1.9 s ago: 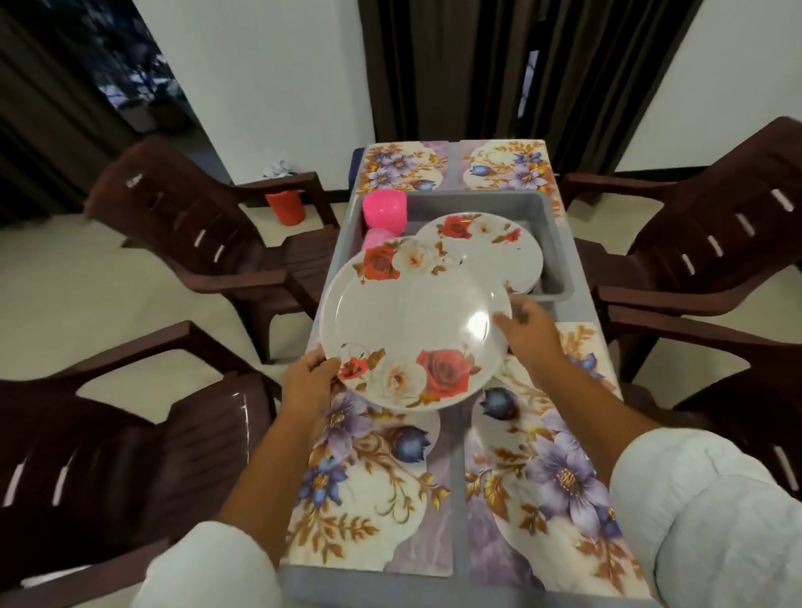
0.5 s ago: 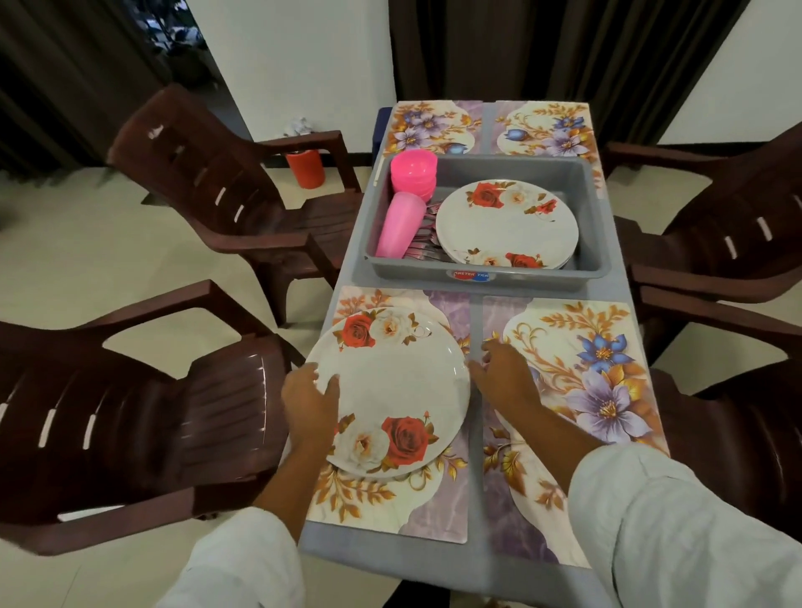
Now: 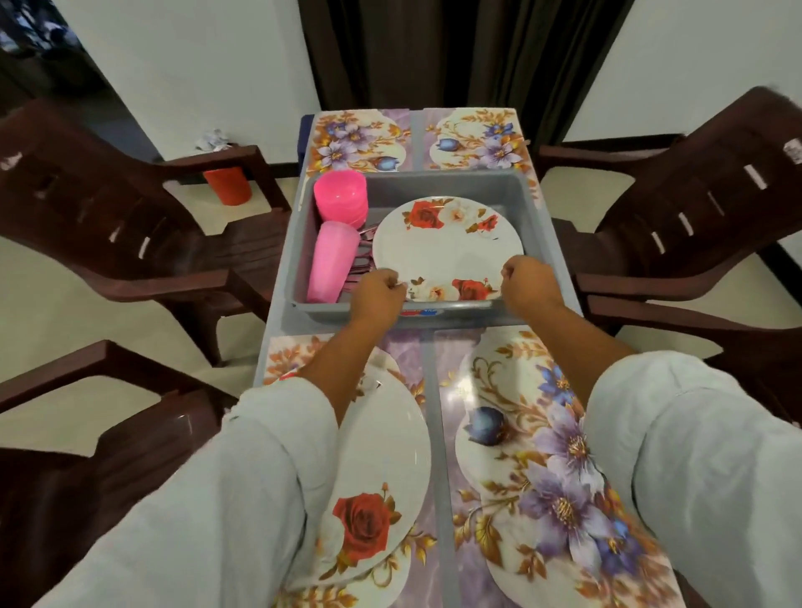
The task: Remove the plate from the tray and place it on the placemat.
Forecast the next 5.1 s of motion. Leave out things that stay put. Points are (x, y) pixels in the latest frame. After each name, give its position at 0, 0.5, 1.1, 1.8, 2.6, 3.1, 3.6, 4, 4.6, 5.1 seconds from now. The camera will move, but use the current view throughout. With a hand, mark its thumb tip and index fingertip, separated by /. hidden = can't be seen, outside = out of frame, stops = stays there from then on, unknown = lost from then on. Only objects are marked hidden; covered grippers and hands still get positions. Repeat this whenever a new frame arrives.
white plate with rose pattern: (447, 251) (446, 250) (447, 250) (443, 239) (504, 338) (531, 453) (524, 448) (524, 447) (484, 436) (484, 436)
left hand: (400, 284)/(400, 290) (394, 275)/(387, 270) (398, 276)/(392, 273) (391, 253)/(384, 242) (439, 396)/(417, 377) (480, 527)/(460, 508) (471, 518)/(456, 506) (475, 501)/(449, 493) (789, 571)/(745, 498) outside
right hand: (511, 278)/(511, 280) (507, 272)/(518, 274) (512, 272)/(525, 274) (508, 261)/(530, 270) (598, 384)/(607, 398) (637, 505)/(641, 504) (620, 507)/(630, 506) (622, 496)/(641, 501) outside outside

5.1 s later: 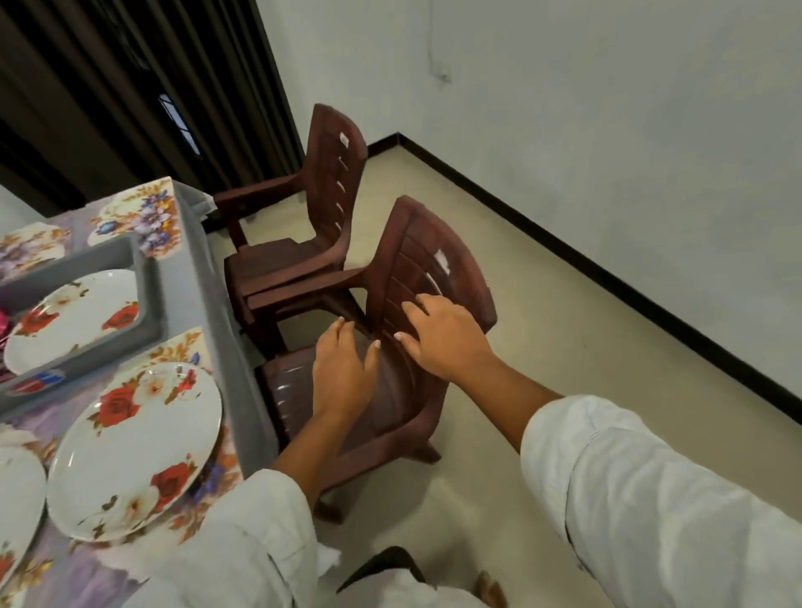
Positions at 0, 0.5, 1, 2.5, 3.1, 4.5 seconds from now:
left hand: (375, 340)/(349, 321) (362, 246)/(334, 248) (362, 209)/(334, 217) (258, 117)/(247, 131) (197, 121)/(194, 140) (63, 195)/(78, 207)
right hand: (398, 330)/(408, 300) (385, 244)/(378, 221) (368, 200)/(351, 190) (260, 105)/(248, 111) (201, 109)/(184, 116) (33, 189)/(19, 209)

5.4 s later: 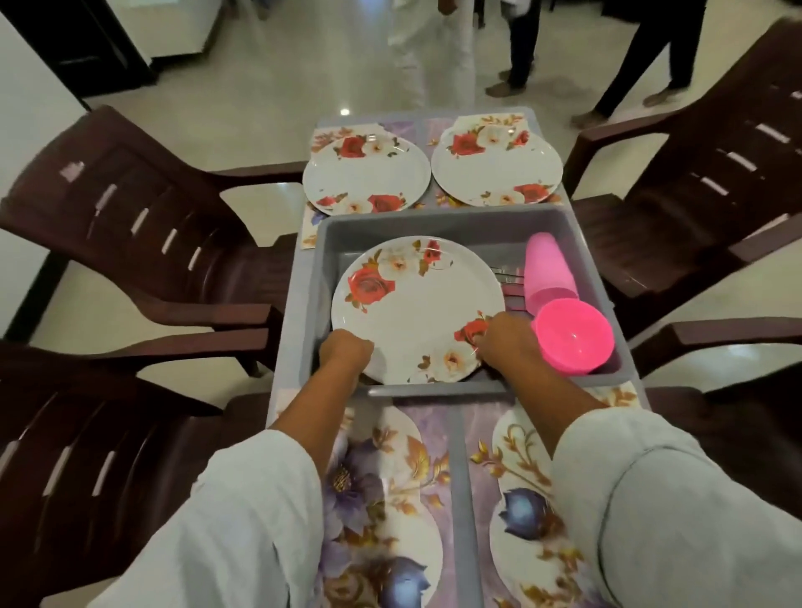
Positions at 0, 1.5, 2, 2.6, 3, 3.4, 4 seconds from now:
white plate with rose pattern: (417, 310) (380, 357) (345, 535) (359, 549) stops
left hand: (369, 342)/(353, 346) (273, 373)/(284, 368) (234, 526)/(243, 517) (258, 542)/(258, 535) (289, 447)/(285, 431) (370, 341)/(368, 336) (362, 341)/(355, 341)
right hand: (483, 338)/(486, 338) (479, 353)/(490, 346) (450, 475)/(469, 508) (455, 492)/(462, 495) (455, 416)/(465, 423) (480, 341)/(494, 342) (492, 340)/(499, 345)

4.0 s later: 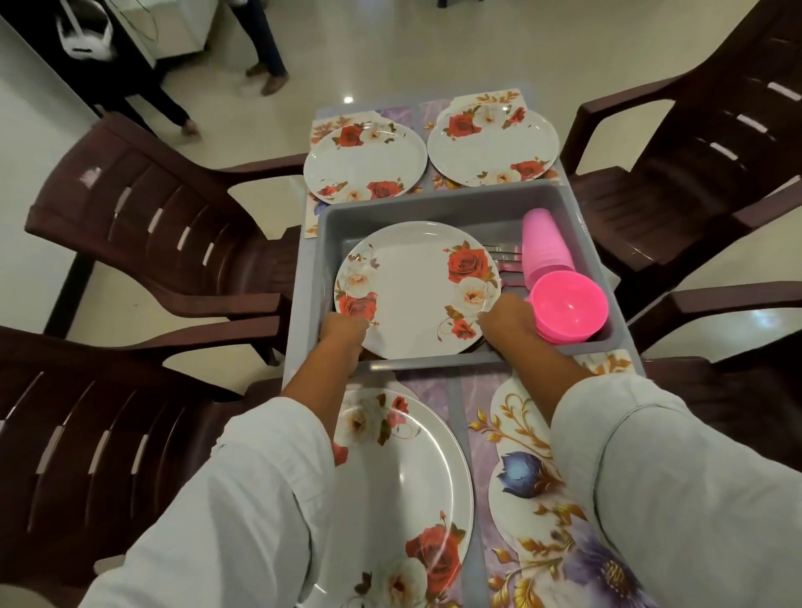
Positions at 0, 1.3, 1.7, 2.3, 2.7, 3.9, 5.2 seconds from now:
white plate with rose pattern: (417, 290) (435, 322) (526, 416) (607, 538) (596, 543) stops
left hand: (364, 321)/(359, 322) (350, 367)/(352, 354) (416, 440)/(419, 418) (503, 541)/(505, 536) (498, 549)/(483, 533) outside/(317, 550) (113, 564)/(152, 478)
right hand: (488, 315)/(495, 320) (558, 322)/(561, 341) (675, 420)/(675, 431) (743, 555)/(743, 559) (722, 558)/(725, 567) outside/(457, 533) (173, 524)/(238, 480)

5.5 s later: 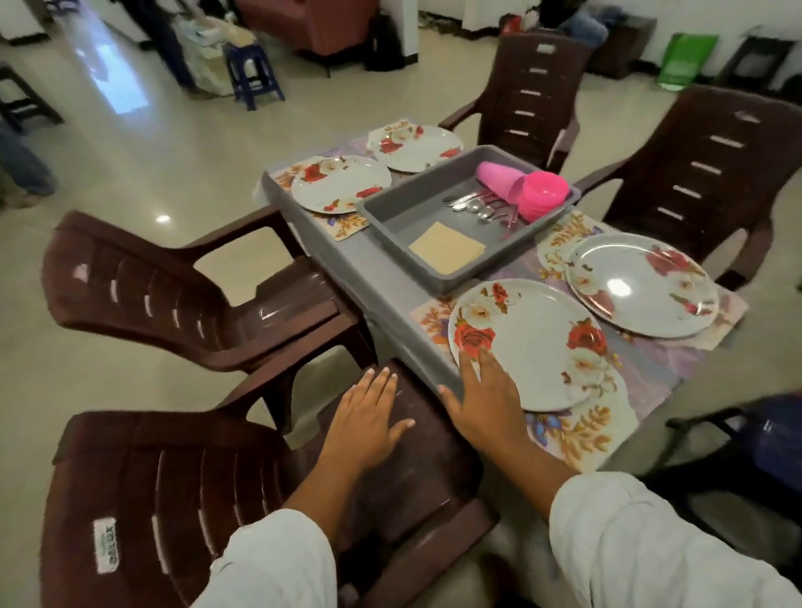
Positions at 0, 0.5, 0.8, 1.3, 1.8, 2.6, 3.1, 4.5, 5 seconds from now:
left hand: (411, 414)/(392, 368) (355, 434)/(355, 378) (296, 446)/(306, 384) (212, 371)/(236, 327) (179, 303)/(204, 274) (192, 216)/(215, 200) (165, 173)/(187, 161) (281, 120)/(302, 119) (334, 123)/(357, 126)
right hand: (440, 384)/(465, 350) (365, 415)/(409, 381) (313, 423)/(364, 394) (215, 358)/(266, 347) (202, 300)/(243, 298) (206, 216)/(237, 221) (174, 168)/(200, 174) (283, 121)/(291, 134) (335, 132)/(345, 146)

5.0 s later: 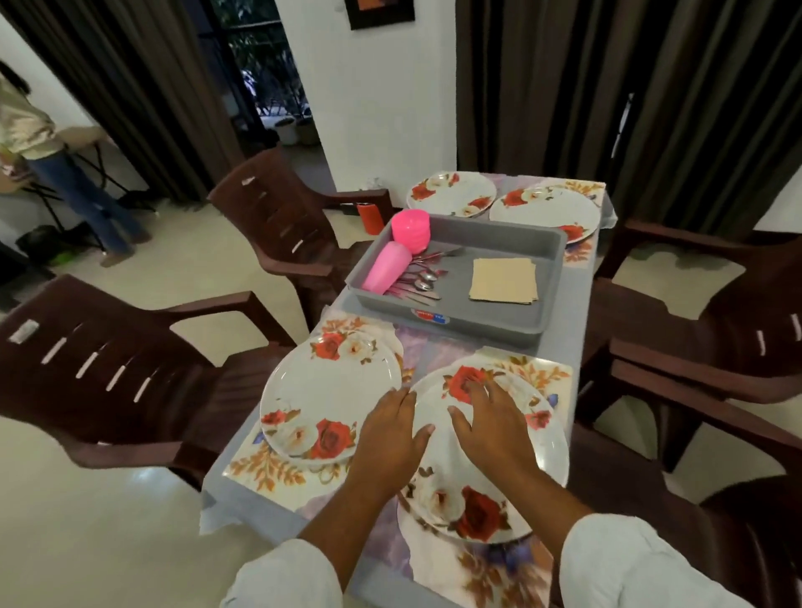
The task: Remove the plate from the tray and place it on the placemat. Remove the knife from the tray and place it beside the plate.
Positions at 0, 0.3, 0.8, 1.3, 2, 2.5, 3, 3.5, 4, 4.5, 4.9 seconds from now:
bunch of steel table knives: (414, 295) (414, 295) (414, 295) (414, 295) (404, 296) (414, 299) (419, 304) (440, 293) (444, 255) (412, 360) (410, 390)
left hand: (432, 417)/(415, 384) (417, 343)/(405, 319) (390, 297)/(392, 297) (394, 297)/(397, 299) (395, 294)/(399, 298) (394, 298)/(396, 296) (398, 293)/(397, 293) (397, 290)/(395, 284) (405, 278)/(412, 283) (412, 348)/(421, 351) (405, 377)/(414, 381)
right hand: (451, 405)/(469, 377) (438, 338)/(455, 319) (412, 297)/(414, 298) (408, 300)/(411, 292) (413, 300)/(418, 297) (415, 311)/(426, 305) (428, 311)/(430, 308) (447, 296)/(448, 298) (437, 264)/(436, 264) (407, 366)/(403, 364) (413, 393)/(409, 392)

